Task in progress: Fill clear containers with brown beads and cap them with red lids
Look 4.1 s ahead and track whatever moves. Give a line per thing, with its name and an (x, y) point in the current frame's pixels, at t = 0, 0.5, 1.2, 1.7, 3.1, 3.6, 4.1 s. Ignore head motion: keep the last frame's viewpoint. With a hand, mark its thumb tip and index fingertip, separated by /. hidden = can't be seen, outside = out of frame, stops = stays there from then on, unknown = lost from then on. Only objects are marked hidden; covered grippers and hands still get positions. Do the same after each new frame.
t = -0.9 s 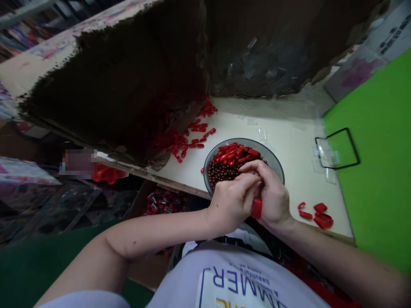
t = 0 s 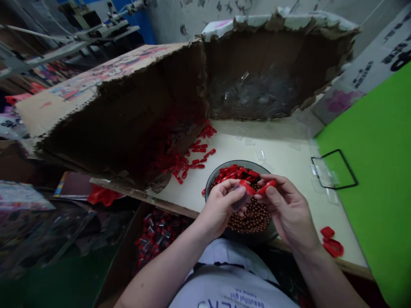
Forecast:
clear bead container with red lid: (244, 193) (263, 211) (259, 219) (275, 233) (267, 228) (273, 231) (277, 218)
left hand: (247, 186)/(247, 186) (259, 219)/(256, 202) (270, 229)/(270, 210) (275, 231)/(278, 198) (289, 297)/(259, 186) (320, 293)/(276, 194) (318, 258)/(281, 184)
right hand: (266, 188)/(264, 179) (280, 224)/(298, 211) (272, 229)/(279, 209) (279, 232)/(286, 223) (257, 256)/(264, 195) (276, 266)/(264, 198) (277, 241)/(267, 190)

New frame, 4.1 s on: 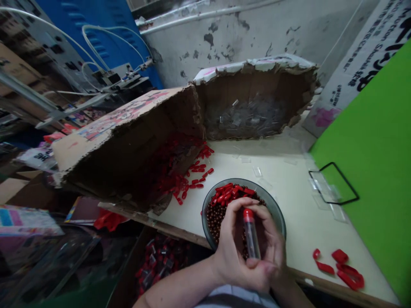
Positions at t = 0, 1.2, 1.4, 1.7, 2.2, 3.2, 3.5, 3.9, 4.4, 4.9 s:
clear plastic container: hidden (273, 182) (268, 183) (284, 191) (249, 206) (236, 221) (233, 215) (231, 218) (227, 223) (235, 223)
right hand: (251, 258)/(247, 208) (271, 184)/(272, 181) (265, 184)/(267, 181) (275, 192)/(279, 184) (255, 209)/(250, 211) (235, 226)/(235, 215) (248, 210)/(245, 204) (247, 209)/(243, 202) (247, 210)/(246, 202) (255, 222)/(247, 207)

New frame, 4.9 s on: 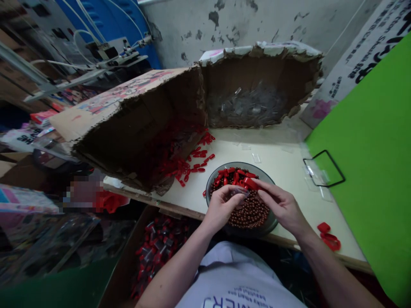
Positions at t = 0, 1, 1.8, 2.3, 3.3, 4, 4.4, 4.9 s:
clear plastic container: (241, 193) (252, 207) (234, 222) hidden hidden hidden hidden hidden
red plastic lid: (251, 184) (259, 206) (240, 221) hidden hidden hidden hidden hidden
clear plastic container: (325, 193) (325, 193) (325, 193) (302, 192) (255, 190) (238, 200) (241, 192) (244, 183)
left hand: (244, 195)/(245, 192) (257, 206)/(258, 208) (232, 206)/(229, 224) unknown
right hand: (259, 193)/(252, 180) (260, 184)/(243, 181) (257, 180)/(237, 182) (310, 184)/(315, 182) (262, 193)/(256, 196) (239, 205)/(236, 201) (249, 190)/(244, 182) (250, 194)/(242, 190)

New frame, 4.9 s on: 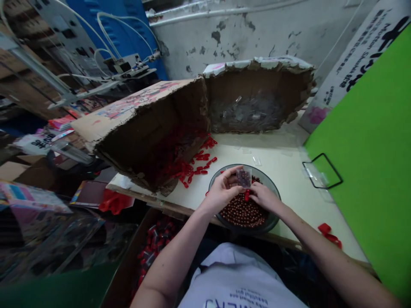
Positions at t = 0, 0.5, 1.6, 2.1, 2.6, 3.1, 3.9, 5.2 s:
clear plastic container: (244, 178) (242, 175) (246, 185) (245, 188) (247, 189) (248, 192) (252, 198) hidden
red plastic lid: hidden (247, 189) (261, 177) (258, 182) (254, 185) (251, 187) (257, 194) (261, 214)
left hand: (248, 189)/(244, 167) (243, 184)/(242, 164) (249, 186)/(250, 183) (249, 186)/(251, 184) (249, 187)/(253, 182) (251, 189)/(254, 190) (255, 195)/(259, 192) (258, 205)/(257, 219)
right hand: (251, 194)/(244, 190) (248, 195)/(244, 192) (266, 175)/(272, 167) (259, 188)/(259, 180) (264, 195)/(258, 185) (262, 198)/(256, 185) (266, 207)/(263, 192) (249, 179)/(228, 181)

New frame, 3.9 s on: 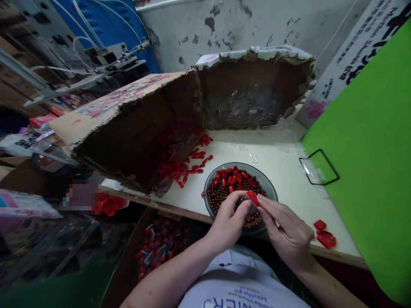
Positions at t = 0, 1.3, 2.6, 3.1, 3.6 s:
red plastic lid: (252, 198) (257, 220) (153, 233) hidden hidden
clear plastic container: hidden hidden (273, 180) (257, 209) hidden
left hand: (251, 200)/(255, 196) (253, 210)/(253, 224) (160, 225)/(156, 223) (190, 250)/(189, 241) (179, 268)/(180, 268)
right hand: (262, 211)/(259, 199) (245, 182)/(223, 184) (271, 177)/(274, 175) (254, 210)/(256, 205) (244, 206)/(244, 200)

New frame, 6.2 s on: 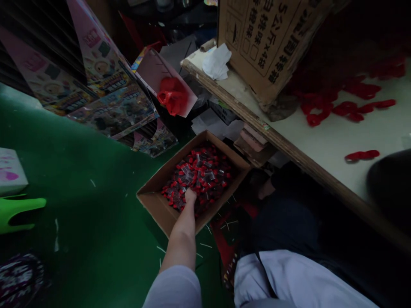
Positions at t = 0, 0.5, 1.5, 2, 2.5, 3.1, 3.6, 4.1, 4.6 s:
clear bead container with red lid: hidden (197, 188) (354, 264) (355, 297) (400, 254) (202, 199) hidden hidden hidden
left hand: (197, 189)/(193, 188) (203, 188)/(204, 188) (388, 210)/(386, 229) (378, 231)/(397, 269) outside (211, 198)/(202, 193) (393, 161)/(364, 146) outside unknown

